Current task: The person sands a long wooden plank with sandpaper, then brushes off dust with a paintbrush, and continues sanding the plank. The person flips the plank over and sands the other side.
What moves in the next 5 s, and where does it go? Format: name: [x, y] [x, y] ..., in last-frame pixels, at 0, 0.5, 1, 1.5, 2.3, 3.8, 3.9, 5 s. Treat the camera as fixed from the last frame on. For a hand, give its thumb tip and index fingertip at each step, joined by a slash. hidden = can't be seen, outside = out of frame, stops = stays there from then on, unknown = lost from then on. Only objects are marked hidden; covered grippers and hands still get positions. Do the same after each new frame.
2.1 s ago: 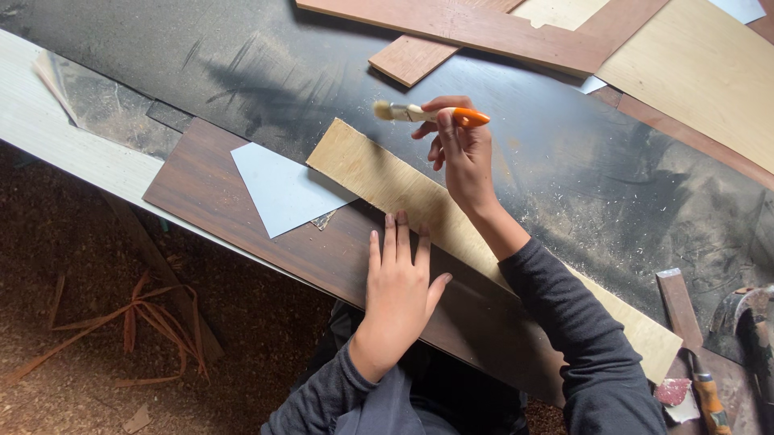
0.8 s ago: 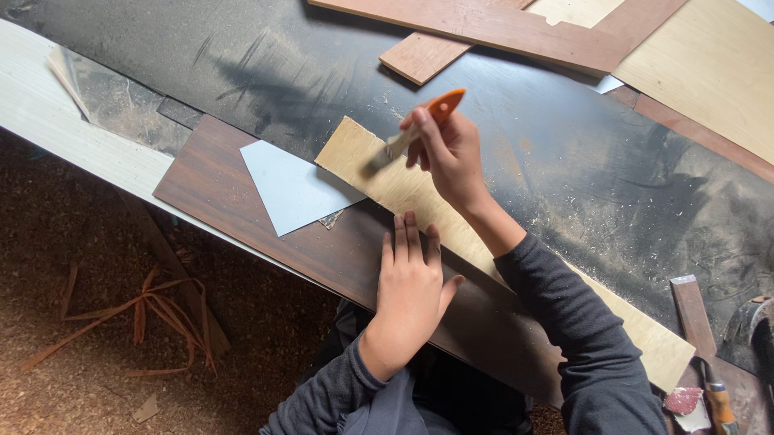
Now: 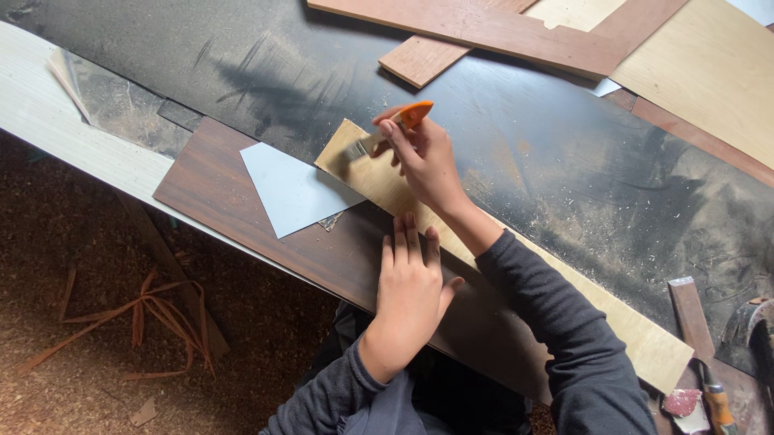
orange-tipped paintbrush: [385, 134] [382, 135] [376, 144] [383, 136] [407, 141] [395, 132] [397, 119] [411, 122]
right hand: [387, 125]/[377, 126] [384, 120]/[375, 121] [371, 135]/[368, 140] [378, 128]/[374, 132] [400, 116]/[394, 132] [396, 112]/[389, 120] [400, 109]/[392, 110] [416, 118]/[404, 119]

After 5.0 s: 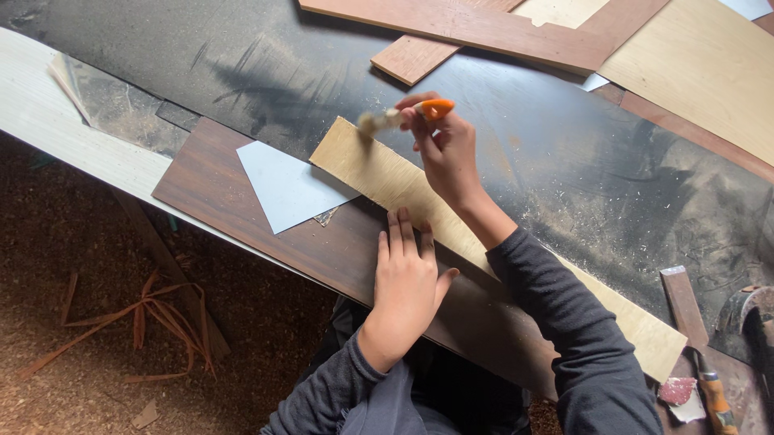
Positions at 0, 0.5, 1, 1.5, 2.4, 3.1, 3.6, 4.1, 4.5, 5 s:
orange-tipped paintbrush: [405, 116] [397, 103] [391, 125] [390, 138] [449, 124] [509, 212] [598, 310] [649, 390] [666, 410] [681, 414]
left hand: [454, 273]/[422, 224] [453, 271]/[422, 220] [453, 269]/[421, 218] [452, 269]/[418, 218] [449, 267]/[416, 217] [503, 314]/[501, 264] [565, 364]/[579, 332] [586, 378]/[604, 353] [588, 361]/[606, 343] [598, 357]/[625, 319]
right hand: [410, 112]/[399, 114] [395, 116]/[391, 102] [394, 119]/[382, 118] [391, 127]/[379, 129] [458, 120]/[445, 119] [521, 213]/[511, 207] [619, 312]/[608, 305] [678, 404]/[667, 393] [701, 430]/[683, 414] [718, 434]/[699, 417]

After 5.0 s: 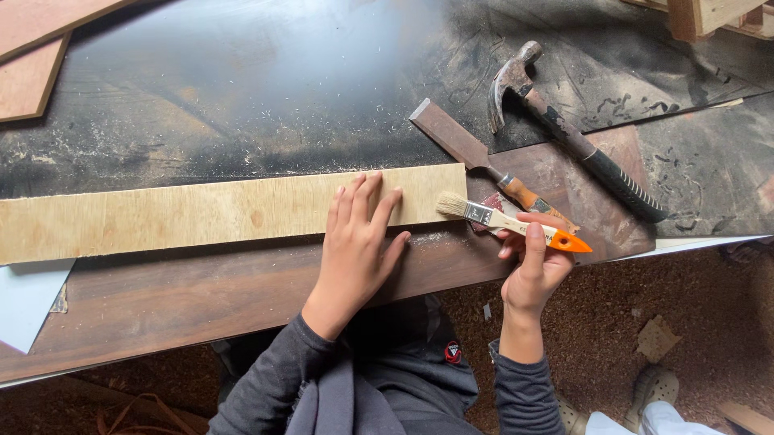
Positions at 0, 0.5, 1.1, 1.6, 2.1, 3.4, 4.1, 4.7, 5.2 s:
long pale wooden plank: [236, 210] [236, 210] [237, 224] [251, 230] [268, 227] [333, 245] [395, 211] [269, 157] [142, 165]
orange-tipped paintbrush: [512, 225] [523, 237] [550, 221] [539, 230] [454, 231] stops
left hand: [405, 236]/[395, 188] [396, 233]/[383, 171] [396, 241]/[382, 168] [412, 252]/[404, 186] [430, 246]/[423, 172] [479, 259]/[460, 164] [376, 220]/[362, 205] [259, 189]/[267, 174] [138, 199]/[161, 193]
right hand: [538, 224]/[525, 217] [552, 230]/[538, 221] [577, 215]/[565, 207] [534, 244]/[544, 219] [517, 252]/[508, 232] [354, 269]/[353, 260] [428, 193]/[413, 181] [393, 307]/[385, 247] [433, 343]/[427, 284]

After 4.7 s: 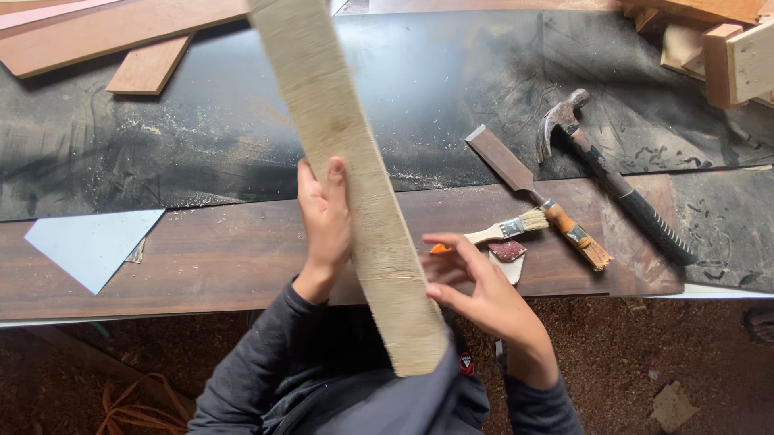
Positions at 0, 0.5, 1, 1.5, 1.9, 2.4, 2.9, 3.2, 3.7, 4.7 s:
long pale wooden plank: [345, 147] [233, 141] [231, 161] [254, 200] [279, 201] [284, 196] stops
maroon sandpaper scrap: [507, 256] [507, 256] [507, 256] [507, 256] [507, 256] [507, 256] [506, 242] [507, 232] [453, 179] [435, 164]
left hand: [337, 168]/[339, 161] [233, 164]/[246, 165] [251, 187]/[242, 174] [315, 216]/[289, 202] [318, 228]/[302, 225] [351, 233]/[350, 227] [460, 264]/[461, 235] [463, 260]/[464, 233] [431, 252]/[409, 204] [429, 251]/[410, 203]
right hand: [429, 293]/[427, 241] [460, 334]/[458, 283] [476, 257]/[467, 240] [500, 196]/[496, 189] [491, 195]/[494, 184] [511, 235]/[512, 220] [512, 261]/[521, 252] [525, 248]/[530, 242] [465, 208]/[464, 186] [451, 175]/[453, 164]

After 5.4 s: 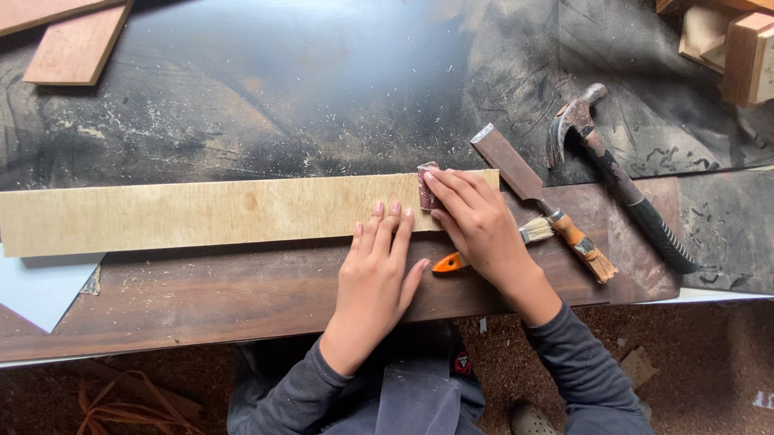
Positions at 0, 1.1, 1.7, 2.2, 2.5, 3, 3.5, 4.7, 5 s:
maroon sandpaper scrap: [429, 187] [405, 178] [436, 178] [425, 179] [418, 174] [435, 173] [430, 176] [402, 176] [449, 169]
right hand: [434, 213]/[429, 173] [405, 188]/[407, 175] [433, 190]/[436, 182] [422, 190]/[423, 182] [417, 188]/[417, 180] [432, 185]/[435, 177] [429, 190]/[433, 181] [399, 189]/[400, 179] [445, 178]/[451, 172]

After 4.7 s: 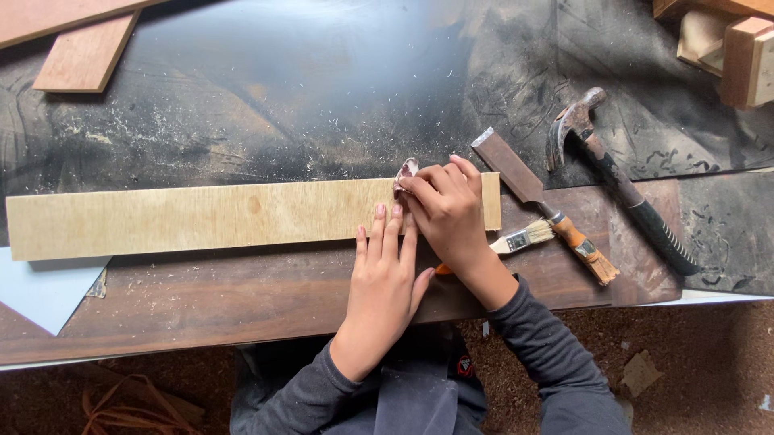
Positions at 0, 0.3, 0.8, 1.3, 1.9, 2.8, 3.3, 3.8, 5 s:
maroon sandpaper scrap: [406, 176] [452, 169] [418, 175] [464, 175] [451, 185] [431, 174] [404, 174] [419, 172] [425, 176]
left hand: [430, 271]/[408, 215] [430, 269]/[408, 213] [429, 271]/[406, 214] [429, 270]/[405, 214] [429, 271]/[406, 213] [430, 272]/[407, 216] [412, 269]/[376, 219] stops
right hand: [402, 189]/[404, 179] [448, 178]/[454, 173] [414, 175]/[422, 165] [461, 174]/[468, 170] [454, 199]/[451, 190] [435, 187]/[431, 175] [412, 187]/[409, 178] [421, 172]/[423, 163] [426, 184]/[429, 177]

